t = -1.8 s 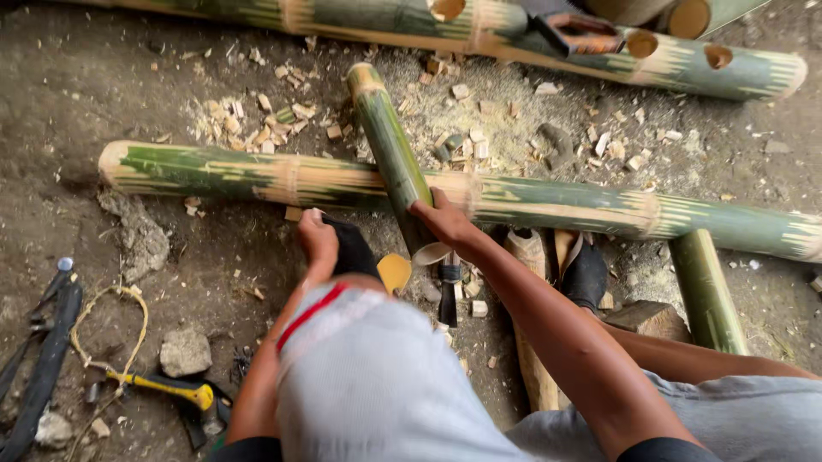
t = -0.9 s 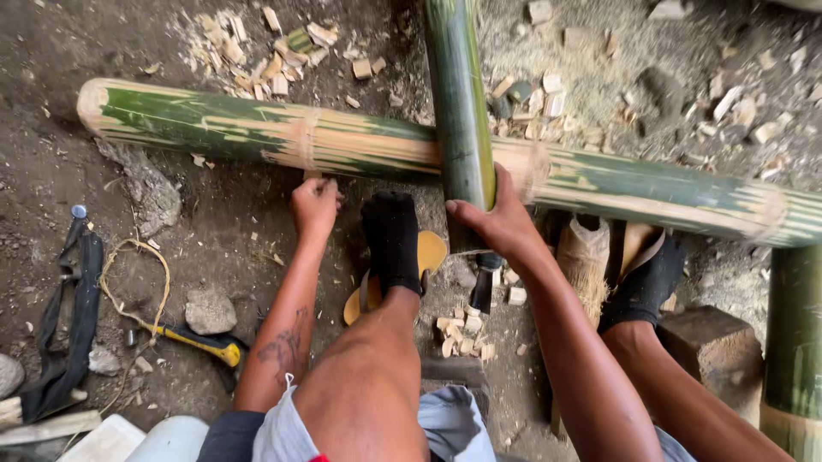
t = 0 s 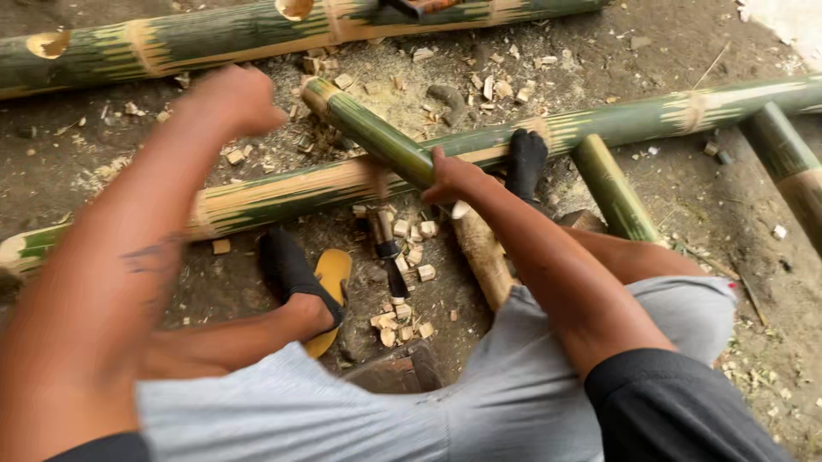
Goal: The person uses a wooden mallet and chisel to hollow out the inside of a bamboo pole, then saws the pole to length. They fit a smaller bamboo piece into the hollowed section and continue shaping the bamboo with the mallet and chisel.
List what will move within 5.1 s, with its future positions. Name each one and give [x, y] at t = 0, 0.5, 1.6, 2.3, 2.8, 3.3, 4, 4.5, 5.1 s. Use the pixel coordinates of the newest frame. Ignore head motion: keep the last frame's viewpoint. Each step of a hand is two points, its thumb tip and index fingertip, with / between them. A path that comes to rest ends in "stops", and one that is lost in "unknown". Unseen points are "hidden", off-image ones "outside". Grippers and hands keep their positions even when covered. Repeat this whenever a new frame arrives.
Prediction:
short green bamboo piece: [379, 139] [399, 90] [485, 28] [489, 16] [476, 42] stops
long bamboo pole with fitted rungs: [475, 149] [450, 146] [425, 131] [425, 123] [416, 126] [409, 132] [412, 161] [406, 157] [386, 165]
left hand: [271, 117]/[254, 113] [385, 199]/[368, 150] [382, 170]/[366, 131] [383, 166]/[364, 131] [384, 165]/[366, 132] [366, 174]/[363, 107] [351, 214]/[341, 166] [337, 206]/[328, 159] [343, 213]/[331, 165]
right hand: [425, 200]/[441, 153] [411, 179]/[445, 169] [466, 93]/[500, 88] [467, 62]/[502, 58] [419, 122]/[423, 83] [407, 162]/[385, 115] [393, 198]/[358, 156] [373, 204]/[346, 161] [368, 203]/[353, 150]

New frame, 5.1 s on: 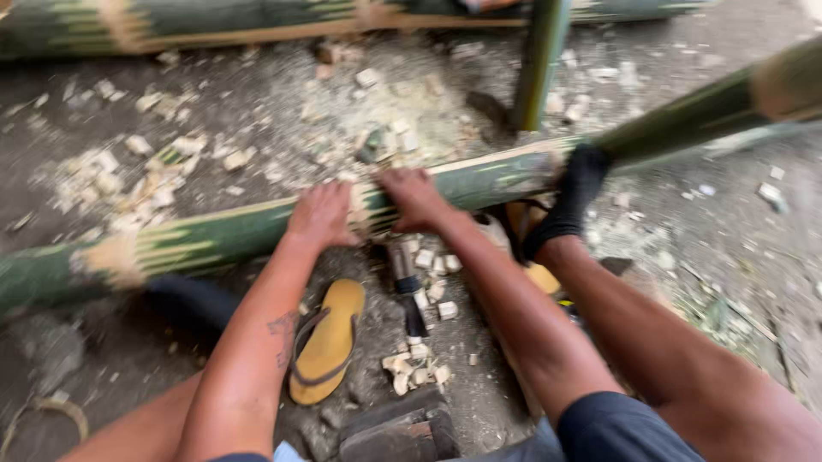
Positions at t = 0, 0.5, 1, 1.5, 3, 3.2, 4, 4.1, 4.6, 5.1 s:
short green bamboo piece: [539, 62] [539, 62] [539, 62] [553, 13] [802, 238] [719, 222] [292, 136] [255, 81] [345, 103] [437, 107]
long bamboo pole with fitted rungs: [417, 195] [377, 206] [377, 210] [429, 190] [445, 213] stops
left hand: [362, 247]/[350, 188] [202, 203]/[184, 176] [304, 250]/[287, 192] [380, 236]/[360, 176] [792, 197]/[773, 143] unknown
right hand: [392, 238]/[379, 173] [405, 160]/[405, 143] [410, 157]/[408, 153] [510, 96]/[560, 75] [610, 339]/[605, 338] [588, 369]/[593, 360] [449, 118]/[459, 129] [409, 148]/[402, 144] [334, 232]/[355, 173] [391, 212]/[408, 159]

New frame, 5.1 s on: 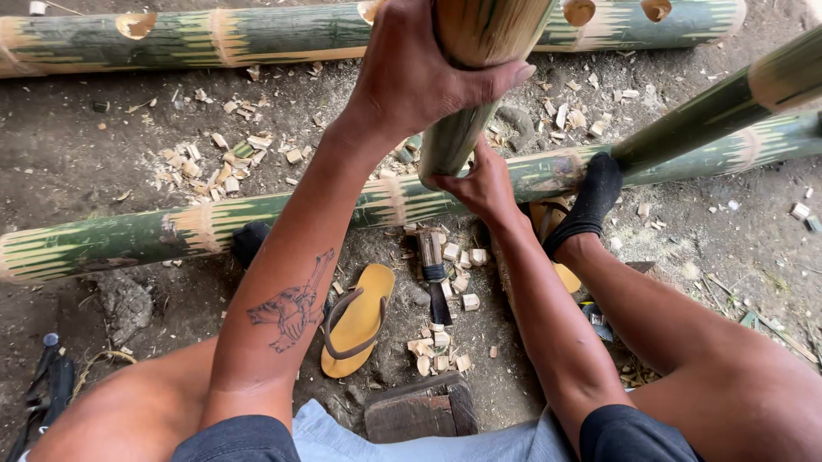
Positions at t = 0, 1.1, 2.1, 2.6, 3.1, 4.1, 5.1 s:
short green bamboo piece: [473, 71] [486, 82] [476, 81] [485, 89] [484, 91] hidden [476, 94]
left hand: [515, 92]/[483, 1] [508, 142]/[463, 18] [507, 134]/[476, 31] [507, 133]/[474, 28] [510, 135]/[484, 39] unknown
right hand: [429, 184]/[445, 141] [422, 208]/[433, 182] [423, 209]/[440, 178] [423, 212]/[437, 179] [421, 209]/[435, 187] [470, 228]/[469, 221] [447, 208]/[446, 190]

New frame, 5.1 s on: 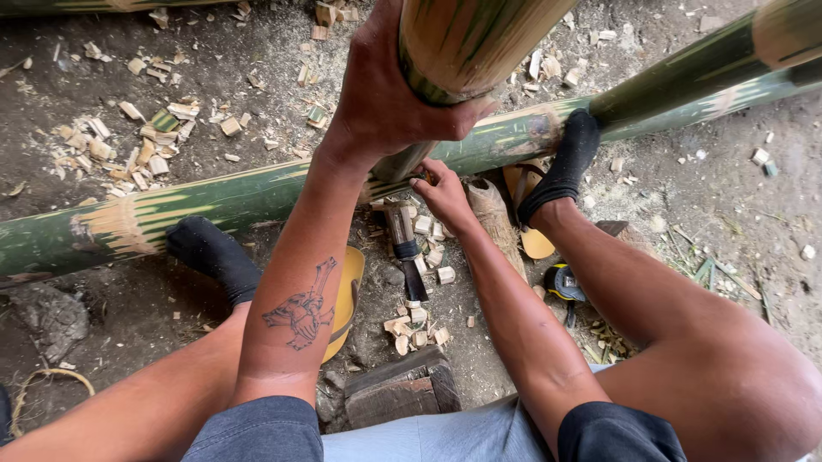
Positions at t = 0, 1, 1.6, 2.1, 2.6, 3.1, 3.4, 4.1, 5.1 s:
short green bamboo piece: [450, 71] [372, 81] [413, 16] outside outside outside outside outside [493, 112]
left hand: [485, 107]/[454, 3] [476, 81]/outside [466, 73]/outside [458, 26]/outside outside outside outside outside [486, 187]/[451, 56]
right hand: [415, 183]/[413, 162] [349, 143]/[353, 147] [351, 140]/[353, 148] [361, 148]/[363, 154] [396, 89]/[393, 95] [395, 94]/[391, 98] [386, 85]/[384, 88] [414, 137]/[408, 141] [406, 186]/[415, 175]

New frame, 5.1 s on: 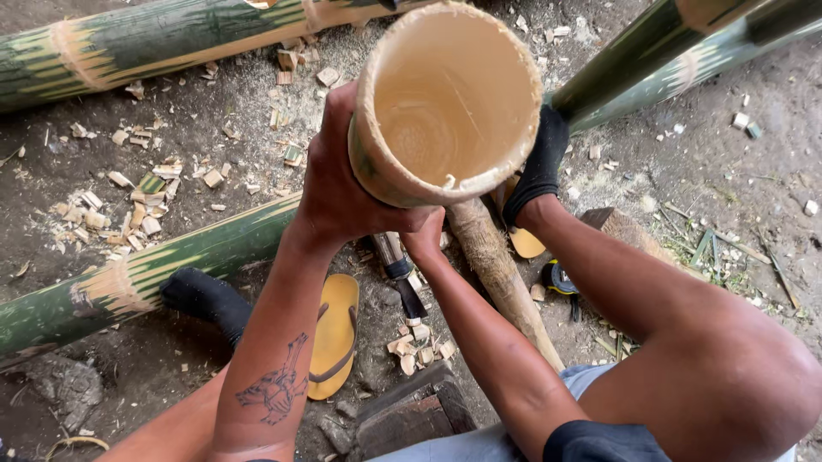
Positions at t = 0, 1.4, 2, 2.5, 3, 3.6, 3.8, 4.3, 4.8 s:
short green bamboo piece: [430, 128] [458, 237] [452, 261] [363, 99] [429, 79] [469, 86] [472, 105] [473, 81] [467, 62]
long bamboo pole with fitted rungs: [283, 231] [283, 231] [283, 231] [283, 231] [283, 231] [382, 175] [381, 167] [398, 142] [396, 142]
left hand: [442, 200]/[374, 84] [465, 242]/[426, 161] [456, 233]/[431, 174] [419, 109]/[339, 38] unknown
right hand: [388, 204]/[396, 192] [383, 195]/[386, 183] [447, 155]/[446, 145] [438, 135]/[433, 121] [419, 162]/[473, 146] [449, 167]/[496, 170] [453, 175]/[495, 180] [445, 146]/[491, 151] [439, 135]/[484, 138]

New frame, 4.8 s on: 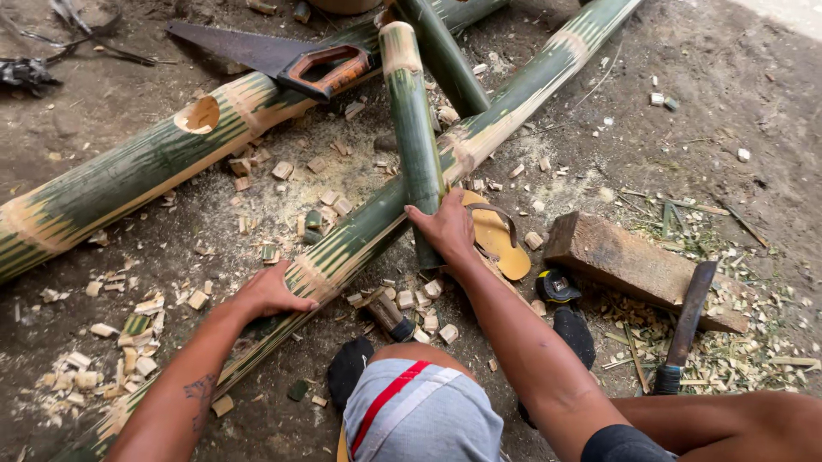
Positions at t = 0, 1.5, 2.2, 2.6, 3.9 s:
short green bamboo piece: [416, 141] [672, 169] [724, 138] [681, 180] [700, 202]
long bamboo pole with fitted rungs: [372, 225] [708, 131] stops
machete with dark handle: [686, 323] [722, 313] [752, 263] [722, 269] [797, 260]
left hand: [311, 309]/[294, 269] [700, 164]/[639, 120] [752, 186]/[716, 156] [724, 224]/[691, 182] [734, 250]/[723, 199]
right hand: [411, 210]/[451, 200] [665, 330]/[691, 335] [694, 309]/[700, 312] [675, 326]/[684, 326] [716, 307]/[728, 313]

